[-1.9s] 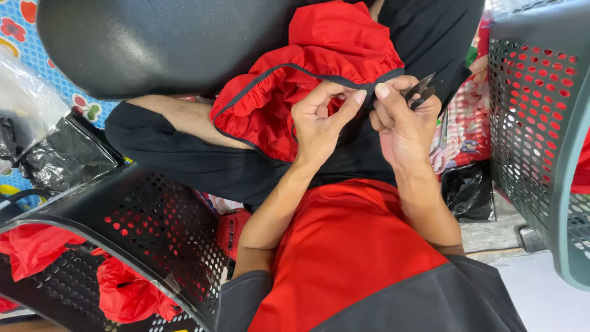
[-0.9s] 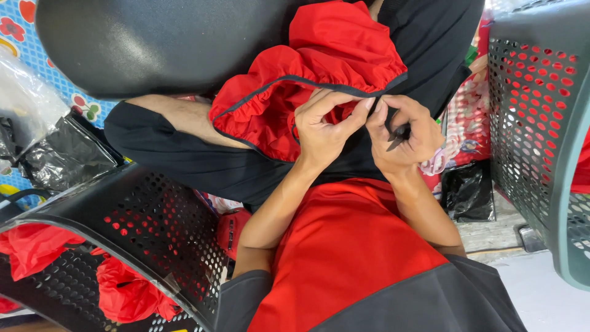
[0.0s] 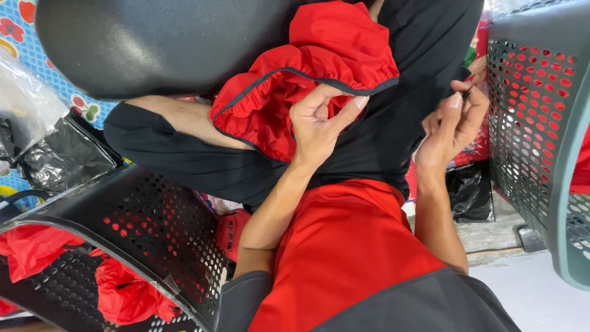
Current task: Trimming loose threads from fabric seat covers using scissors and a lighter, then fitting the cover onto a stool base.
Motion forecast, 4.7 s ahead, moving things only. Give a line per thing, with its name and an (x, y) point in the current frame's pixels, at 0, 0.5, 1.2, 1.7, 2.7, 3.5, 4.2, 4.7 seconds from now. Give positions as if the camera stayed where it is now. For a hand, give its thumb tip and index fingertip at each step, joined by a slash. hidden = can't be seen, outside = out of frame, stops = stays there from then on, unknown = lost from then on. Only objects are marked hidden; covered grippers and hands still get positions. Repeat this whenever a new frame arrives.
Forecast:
green lighter: hidden hidden (437, 125) (429, 127) (401, 137) (396, 127) (406, 129) (424, 123)
left hand: (361, 106)/(356, 94) (366, 107)/(356, 94) (367, 118)/(357, 111) (367, 120)/(357, 120) (369, 111)/(363, 121) (367, 110)/(365, 119) (370, 110)/(368, 116) (373, 113)/(371, 115)
right hand: (457, 97)/(457, 86) (423, 134)/(425, 126) (417, 139)/(420, 138) (431, 118)/(426, 116) (410, 122)/(382, 137) (411, 101)/(376, 122) (425, 111)/(381, 123) (384, 110)/(412, 97)

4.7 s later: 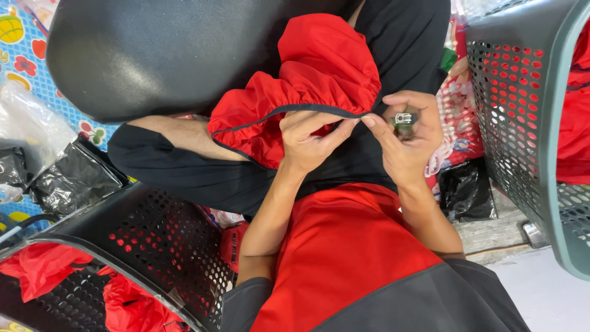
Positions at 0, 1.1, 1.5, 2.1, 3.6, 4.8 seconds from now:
green lighter: (404, 122) (393, 148) (412, 131) (394, 132) (378, 113) (390, 123)
left hand: (354, 115)/(351, 116) (357, 118)/(350, 112) (355, 118)/(348, 111) (356, 118)/(347, 112) (324, 108)/(333, 111) (340, 107)/(348, 106)
right hand: (365, 112)/(390, 98) (369, 122)/(371, 111) (385, 119)/(393, 109) (361, 108)/(373, 99) (349, 109)/(348, 111) (358, 106)/(363, 105)

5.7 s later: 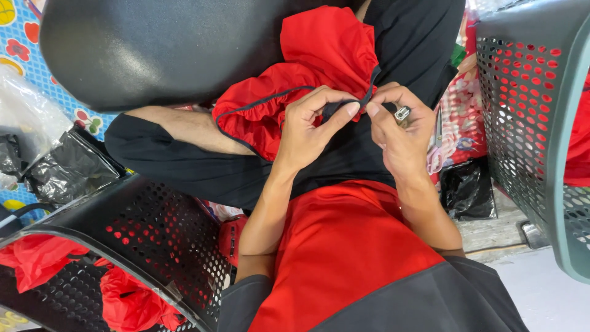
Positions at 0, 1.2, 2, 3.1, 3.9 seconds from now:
black thread snips: hidden hidden (466, 137) (383, 102) (385, 107)
green lighter: (403, 115) (429, 123) stops
left hand: (356, 108)/(356, 98) (337, 93)/(342, 78) (336, 105)/(341, 86) (319, 104)/(324, 105) (335, 106)/(334, 104)
right hand: (372, 101)/(373, 101) (409, 148)/(413, 133) (457, 132)/(466, 127) (349, 100)/(349, 93) (349, 100)/(347, 94)

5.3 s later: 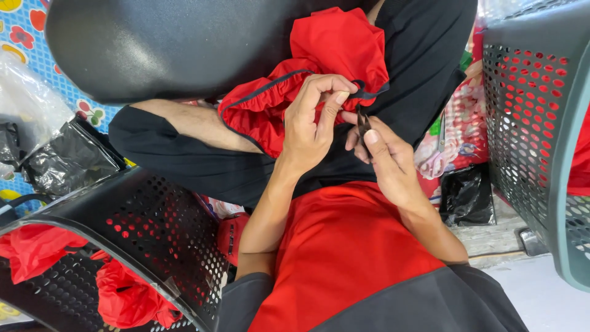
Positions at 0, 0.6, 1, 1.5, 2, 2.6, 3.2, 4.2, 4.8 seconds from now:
black thread snips: (363, 127) (357, 130) (359, 126) (362, 121) (361, 122) (359, 126) (411, 119) (399, 110) (400, 108)
left hand: (343, 88)/(348, 87) (346, 90)/(353, 89) (347, 93)/(354, 90) (349, 95)/(356, 94) (348, 95)/(355, 92) (346, 94)/(353, 91) (352, 96)/(357, 89) (361, 90)/(362, 87) (354, 90)/(356, 88)
right hand: (369, 133)/(346, 116) (359, 126)/(342, 108) (363, 123)/(346, 108) (368, 120)/(348, 107) (367, 122)/(348, 109) (362, 125)/(345, 114) (375, 103)/(394, 72) (371, 90)/(371, 80) (369, 95)/(378, 74)

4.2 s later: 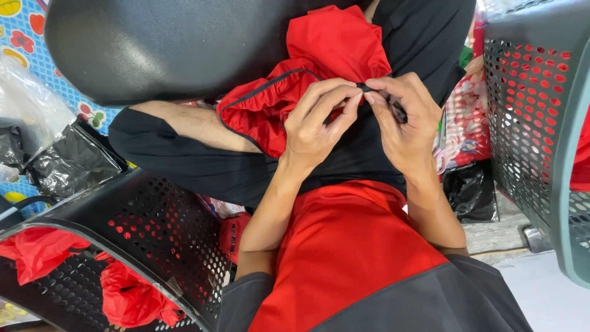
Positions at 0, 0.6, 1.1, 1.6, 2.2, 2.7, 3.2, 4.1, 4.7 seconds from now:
black thread snips: (396, 109) (397, 107) (373, 124) (371, 119) (372, 118) (367, 118) stops
left hand: (358, 89)/(358, 86) (350, 89)/(352, 87) (358, 91)/(361, 89) (359, 93)/(361, 93) (361, 95)/(361, 94) (360, 97)/(360, 97) (359, 98)/(359, 97) (359, 99)/(360, 98) (355, 95)/(357, 91)
right hand: (368, 89)/(367, 79) (366, 94)/(375, 73) (379, 122)/(366, 106) (378, 118)/(363, 111) (377, 118)/(364, 109) (373, 118)/(362, 110) (372, 119)/(362, 113) (370, 119)/(360, 113) (369, 123)/(357, 113)

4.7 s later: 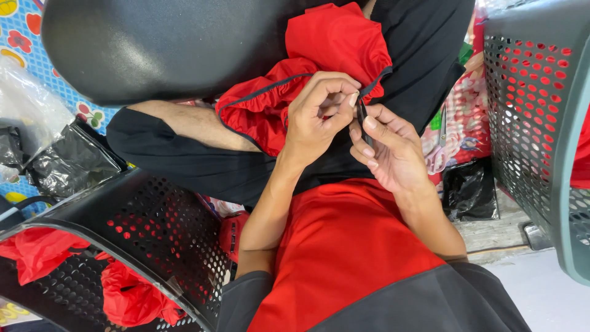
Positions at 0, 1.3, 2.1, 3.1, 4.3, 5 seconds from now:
red seat cover with dark elastic trim: (304, 67) (304, 68) (304, 68) (302, 69) (315, 82) (316, 78)
black thread snips: (362, 120) (365, 120) (365, 120) (414, 91) (433, 87) (429, 86)
left hand: (353, 93)/(355, 89) (358, 95)/(359, 90) (355, 95)/(358, 91) (350, 91)/(351, 87) (432, 169)/(436, 166) (381, 125)/(373, 122)
right hand: (367, 121)/(356, 111) (369, 117)/(360, 111) (369, 118)/(358, 111) (387, 83)/(390, 88) (397, 90)/(406, 90) (405, 88)/(411, 80)

